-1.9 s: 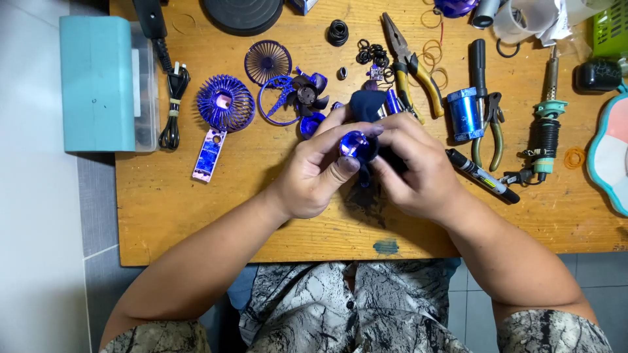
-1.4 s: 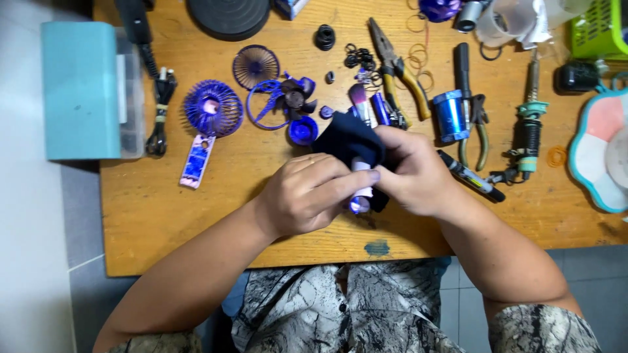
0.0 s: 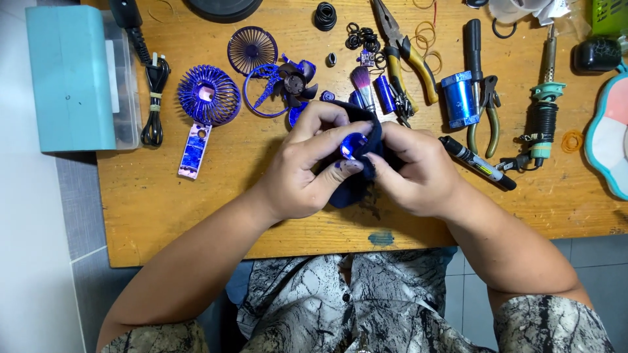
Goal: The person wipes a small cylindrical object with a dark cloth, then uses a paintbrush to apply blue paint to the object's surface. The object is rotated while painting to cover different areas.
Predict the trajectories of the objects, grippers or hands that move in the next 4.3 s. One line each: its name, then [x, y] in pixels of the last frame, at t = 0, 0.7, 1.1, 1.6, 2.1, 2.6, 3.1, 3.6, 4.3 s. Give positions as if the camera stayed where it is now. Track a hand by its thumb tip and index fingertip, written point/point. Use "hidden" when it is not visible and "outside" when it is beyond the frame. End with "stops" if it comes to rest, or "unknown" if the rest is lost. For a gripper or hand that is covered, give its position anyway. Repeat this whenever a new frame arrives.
white and blue fan handle shell: [354, 147] [337, 123] [392, 133] [356, 128] [341, 120] [339, 118] [338, 115] hidden hidden
dark navy cloth: [357, 157] [373, 132] [375, 136] [358, 139] [345, 129] [339, 136] [347, 121] [317, 121] [313, 110]
left hand: [360, 160]/[369, 125] [364, 150]/[347, 82] [337, 171]/[360, 157] [367, 153]/[359, 143] [345, 139]/[342, 126] [334, 135]/[338, 141] [337, 139]/[346, 132] [347, 121]/[346, 119] [310, 113]/[329, 125]
right hand: [365, 150]/[362, 156] [401, 133]/[397, 127] [405, 108]/[400, 109] [379, 123]/[381, 118] [367, 138]/[367, 115] [360, 144]/[360, 137] [367, 135]/[376, 142] [361, 148]/[360, 119] [357, 175]/[363, 107]

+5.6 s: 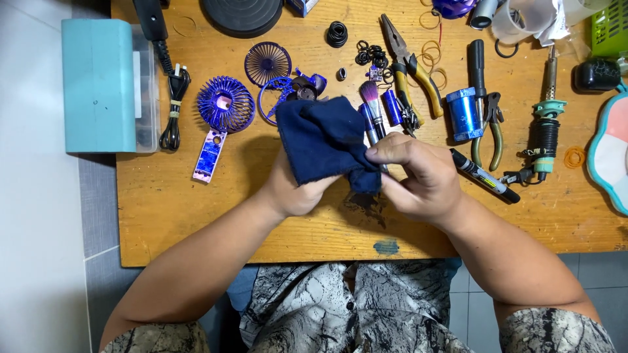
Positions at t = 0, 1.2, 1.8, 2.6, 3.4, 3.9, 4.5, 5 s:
dark navy cloth: [327, 140] [332, 144] [326, 118] [333, 129] [346, 125] [346, 137] [341, 127] [344, 128]
left hand: [357, 163]/[353, 136] [345, 150]/[347, 135] [338, 143]/[343, 134] [338, 131]/[350, 131] [344, 146]/[349, 146] [340, 154]/[343, 158] [339, 142]/[341, 137] [324, 124]/[329, 114]
right hand: [367, 170]/[370, 155] [368, 164]/[369, 158] [372, 157]/[373, 153] [380, 165]/[365, 125] [389, 141]/[388, 119] [369, 153]/[368, 134] [389, 133]/[368, 128] [400, 143]/[381, 108]

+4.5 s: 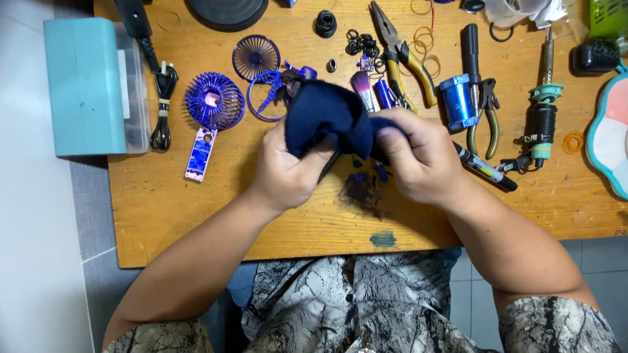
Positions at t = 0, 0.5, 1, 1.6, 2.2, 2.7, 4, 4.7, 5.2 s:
white and blue fan handle shell: hidden hidden hidden [373, 162] [351, 122] [364, 132] [358, 136] [343, 127] [351, 136]
dark navy cloth: [332, 120] [334, 120] [344, 127] [358, 124] [346, 95] [334, 103] [329, 111] [340, 114] [337, 107]
left hand: [330, 134]/[332, 129] [313, 117]/[319, 107] [341, 154]/[338, 139] [354, 162]/[359, 130] [343, 124]/[372, 94] [327, 134]/[330, 107] [329, 127]/[339, 131] [330, 132]/[337, 122] [327, 121]/[335, 113]
right hand: [381, 123]/[359, 120] [392, 134]/[371, 98] [393, 137]/[398, 96] [406, 107]/[414, 93] [389, 139]/[404, 135] [386, 140]/[383, 113] [370, 162]/[371, 108] [367, 141]/[365, 125] [358, 148]/[359, 125]

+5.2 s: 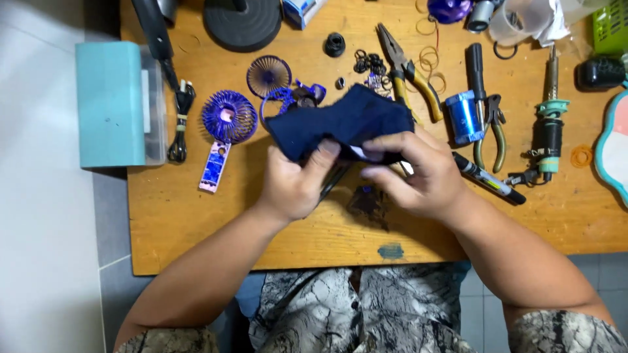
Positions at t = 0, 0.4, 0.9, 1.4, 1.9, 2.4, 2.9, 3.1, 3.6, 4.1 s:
white and blue fan handle shell: [357, 151] [347, 148] [340, 142] [342, 143] [339, 147] [337, 150] [327, 143] [339, 151] [342, 149] [364, 145]
dark navy cloth: [343, 124] [357, 124] [350, 128] [350, 136] [335, 132] [340, 134] [333, 128] [348, 141] [343, 139] [340, 129]
left hand: [334, 136]/[341, 130] [349, 153]/[348, 125] [333, 147]/[344, 153] [339, 145]/[346, 146] [344, 152]/[345, 130] [346, 150]/[348, 131] [335, 139]/[359, 109] [337, 154]/[341, 141] [345, 152]/[351, 156] [343, 155]/[348, 168]
right hand: [363, 162]/[364, 140] [372, 158]/[371, 142] [365, 161]/[361, 146] [399, 160]/[378, 130] [377, 166]/[385, 146] [371, 166]/[387, 147] [407, 160]/[396, 129] [398, 154]/[406, 123] [389, 158]/[388, 142] [397, 141]/[395, 134]

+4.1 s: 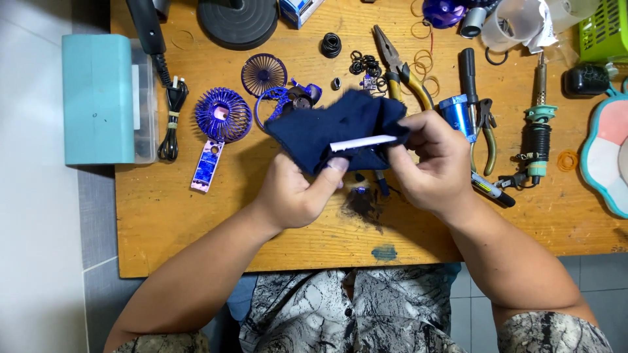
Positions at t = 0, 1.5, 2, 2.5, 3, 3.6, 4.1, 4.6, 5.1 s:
white and blue fan handle shell: [363, 144] [355, 150] [352, 143] [333, 125] [334, 127] [339, 122] [334, 129] [383, 102] [315, 125]
dark navy cloth: [339, 127] [333, 139] [335, 136] [338, 128] [330, 123] [341, 136] [334, 140] [372, 122] [379, 153]
left hand: [341, 154]/[346, 167] [343, 167]/[352, 169] [334, 146]/[349, 163] [319, 128]/[328, 134] [341, 132]/[343, 142] [346, 147]/[352, 164] [335, 139]/[341, 154] [300, 144]/[309, 160] [309, 120]/[306, 85]
right hand: [395, 141]/[394, 134] [380, 141]/[371, 138] [378, 149]/[369, 131] [367, 171]/[350, 149] [372, 162]/[370, 160] [362, 175]/[370, 173] [359, 169]/[351, 165] [425, 136]/[431, 132] [431, 166]/[414, 144]

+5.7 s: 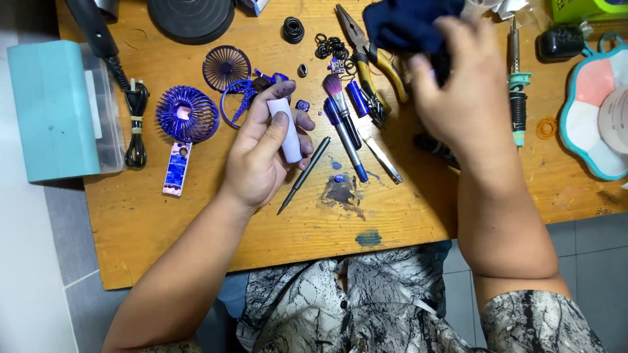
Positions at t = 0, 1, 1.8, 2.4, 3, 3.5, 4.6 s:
white and blue fan handle shell: [285, 129] [302, 139] [295, 134] [287, 146] [303, 144] [292, 113] [286, 128]
blue and grey marker pen: [346, 141] [326, 126] [295, 115] [299, 107] [320, 120] [347, 90] [308, 95]
left hand: [284, 116]/[291, 87] [306, 130]/[318, 99] [311, 144]/[312, 125] [292, 132]/[315, 125] [314, 149]/[303, 118] [286, 91]/[314, 90] [276, 102]/[306, 122]
right hand: [418, 59]/[439, 19] [341, 148]/[366, 141] [353, 120]/[352, 98] [364, 105]/[355, 99] [353, 116]/[338, 93] [365, 88]/[347, 85] [351, 98]/[340, 106]

